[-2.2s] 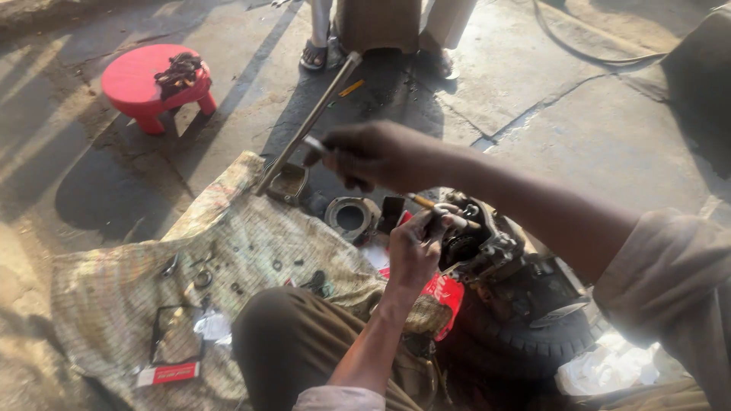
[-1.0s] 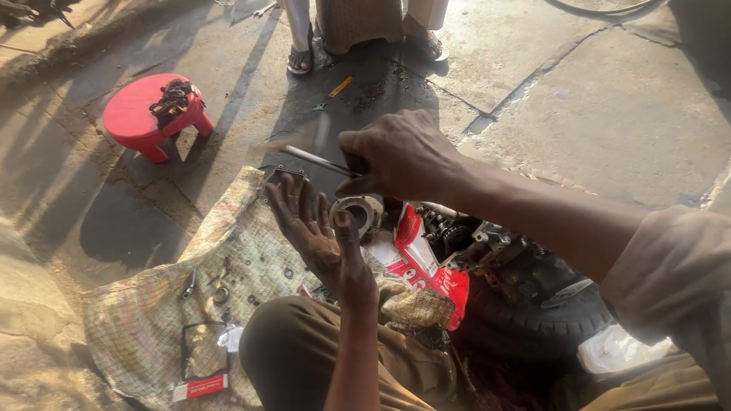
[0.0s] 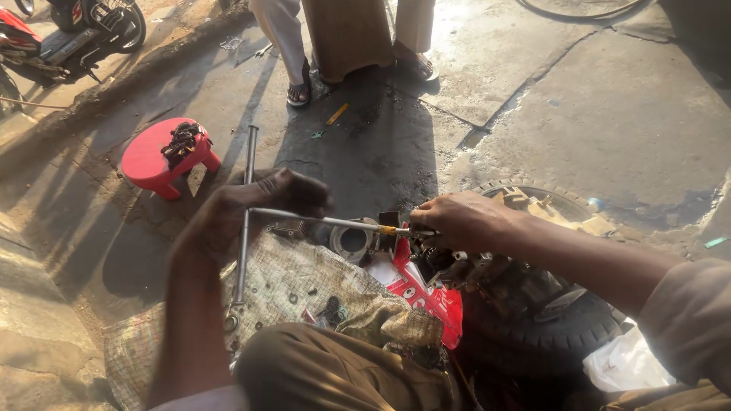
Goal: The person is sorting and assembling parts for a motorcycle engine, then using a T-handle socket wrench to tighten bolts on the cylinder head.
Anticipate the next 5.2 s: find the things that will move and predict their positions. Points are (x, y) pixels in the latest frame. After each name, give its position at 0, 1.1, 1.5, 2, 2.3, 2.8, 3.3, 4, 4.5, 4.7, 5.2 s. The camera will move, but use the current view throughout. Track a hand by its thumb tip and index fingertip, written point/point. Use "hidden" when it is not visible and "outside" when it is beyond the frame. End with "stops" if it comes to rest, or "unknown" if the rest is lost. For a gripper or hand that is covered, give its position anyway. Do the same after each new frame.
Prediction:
T-handle socket wrench: (331, 221) (329, 219) (314, 225) (321, 236) (324, 229) (305, 213) (319, 213) (321, 218) (321, 214) (318, 220) (321, 205)
left hand: (289, 165)/(318, 173) (238, 171)/(230, 129) (191, 203)/(217, 171) (205, 217)/(227, 202) (215, 212)/(224, 198) (203, 179)/(205, 176) (229, 185)/(242, 171) (269, 193)/(258, 165) (273, 215)/(277, 204) (255, 209)/(271, 201) (275, 196)/(279, 191)
right hand: (424, 249)/(418, 230) (425, 263)/(415, 237) (426, 263)/(415, 236) (434, 262)/(424, 233) (438, 260)/(425, 234) (395, 231)/(391, 224) (391, 243)/(387, 232) (365, 244)/(363, 229) (343, 238)/(356, 224) (343, 239)/(356, 223) (357, 235)/(371, 231)

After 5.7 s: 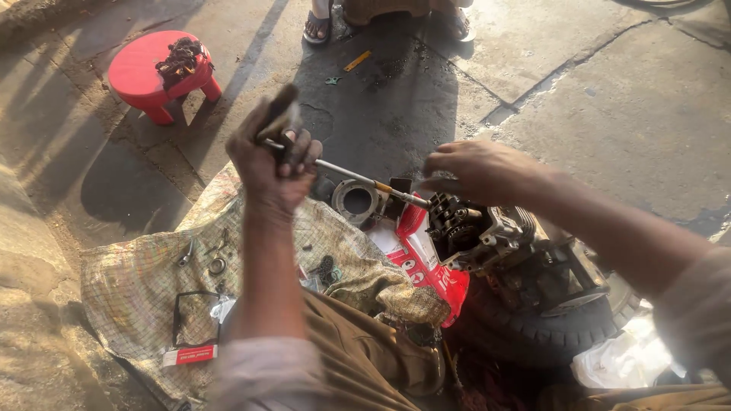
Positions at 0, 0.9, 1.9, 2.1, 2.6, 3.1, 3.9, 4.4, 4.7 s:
T-handle socket wrench: (348, 174) (331, 189) (331, 186) (326, 192) (321, 196) (312, 181) (331, 155) (359, 154) (349, 155)
left hand: (300, 142)/(319, 122) (267, 134)/(293, 129) (173, 183)/(229, 189) (232, 185)/(237, 170) (204, 185)/(222, 150) (187, 164)/(204, 132) (282, 82)/(315, 82) (256, 78)/(284, 48) (229, 74)/(237, 46)
right hand: (426, 191)/(429, 180) (488, 188)/(488, 166) (487, 189)/(489, 168) (483, 182)/(487, 165) (477, 181)/(481, 161) (426, 186)/(411, 165) (394, 185)/(388, 180) (398, 189)/(397, 162) (464, 190)/(455, 176)

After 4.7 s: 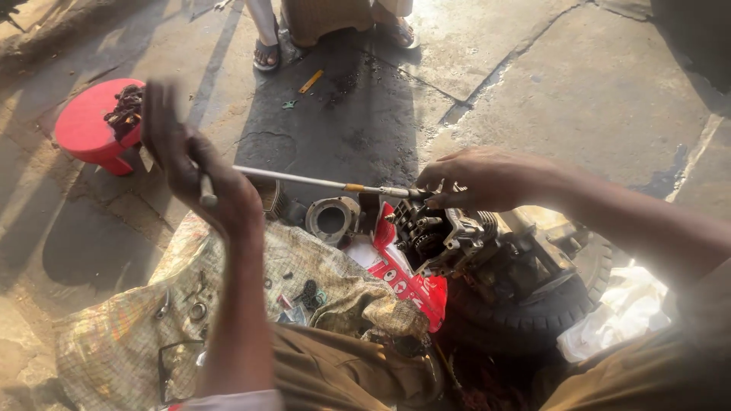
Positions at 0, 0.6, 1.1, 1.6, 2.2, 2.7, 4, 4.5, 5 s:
T-handle socket wrench: (308, 180) (292, 181) (300, 184) (297, 177) (297, 199) (270, 192) (273, 192) (282, 210) (280, 204)
left hand: (167, 108)/(175, 77) (188, 130)/(173, 91) (166, 120)/(211, 91) (227, 110)/(272, 141) (201, 204)/(220, 185) (234, 189)/(235, 177) (205, 192)/(222, 165) (225, 197)/(243, 174) (194, 178)/(210, 161)
right hand: (429, 205)/(420, 190) (451, 217)/(443, 198) (462, 223)/(451, 195) (461, 229)/(449, 193) (420, 210)/(414, 190) (245, 97)/(221, 137) (334, 208)/(337, 205) (337, 230)/(346, 229) (338, 233)/(349, 222)

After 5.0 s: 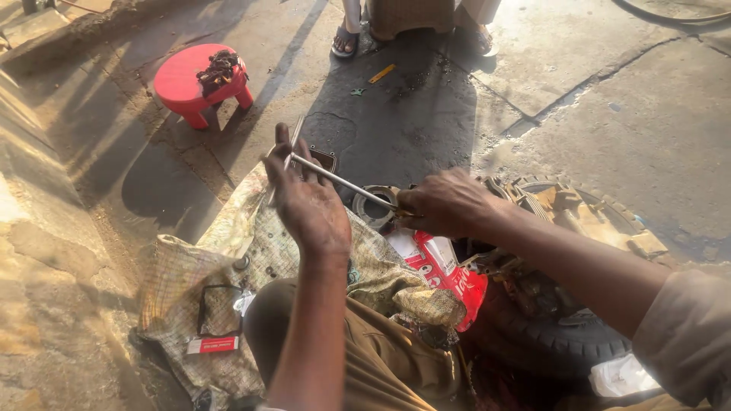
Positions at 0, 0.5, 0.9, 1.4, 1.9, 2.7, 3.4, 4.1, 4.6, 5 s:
T-handle socket wrench: (354, 187) (343, 200) (357, 200) (342, 197) (350, 214) (299, 201) (275, 182) (313, 214) (279, 152) (382, 231)
left hand: (282, 155)/(297, 140) (315, 184)/(317, 173) (313, 177)/(322, 158) (250, 182)/(266, 149) (248, 172)/(278, 180) (306, 219)/(320, 204) (272, 175)/(264, 190) (291, 198)/(299, 189) (287, 163)/(275, 171) (267, 197)/(266, 178)
right hand: (404, 222)/(415, 212) (379, 231)/(393, 202) (393, 224)/(399, 208) (378, 225)/(384, 214) (385, 214)/(393, 213) (242, 149)/(249, 160) (269, 92)/(269, 118) (266, 125)/(248, 127) (282, 98)/(289, 129) (266, 116)/(279, 158)

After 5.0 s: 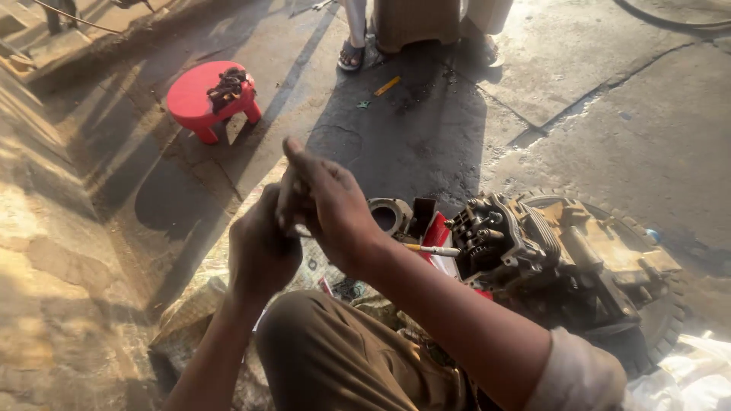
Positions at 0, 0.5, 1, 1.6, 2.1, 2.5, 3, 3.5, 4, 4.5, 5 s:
T-handle socket wrench: (394, 243) (287, 141) (364, 208) (290, 188) (354, 145) (369, 149) (370, 163) (362, 173) (370, 194) (377, 171) (300, 106)
left hand: (290, 209)/(290, 192) (294, 169)/(293, 183) (300, 168)/(292, 178) (273, 189)/(257, 146) (269, 74)/(262, 92) (309, 84)/(318, 107) (331, 146)/(326, 143) (289, 134)/(282, 137) (286, 171)/(284, 152) (307, 146)/(309, 152) (312, 126)/(302, 133)
right hand: (294, 138)/(304, 175) (285, 107)/(274, 115) (277, 120)/(282, 134) (220, 214)/(214, 191) (397, 203)/(413, 201) (411, 199)/(437, 205) (409, 206)/(414, 198) (267, 55)/(264, 95) (281, 105)/(266, 127) (291, 87)/(282, 101) (300, 67)/(288, 92)

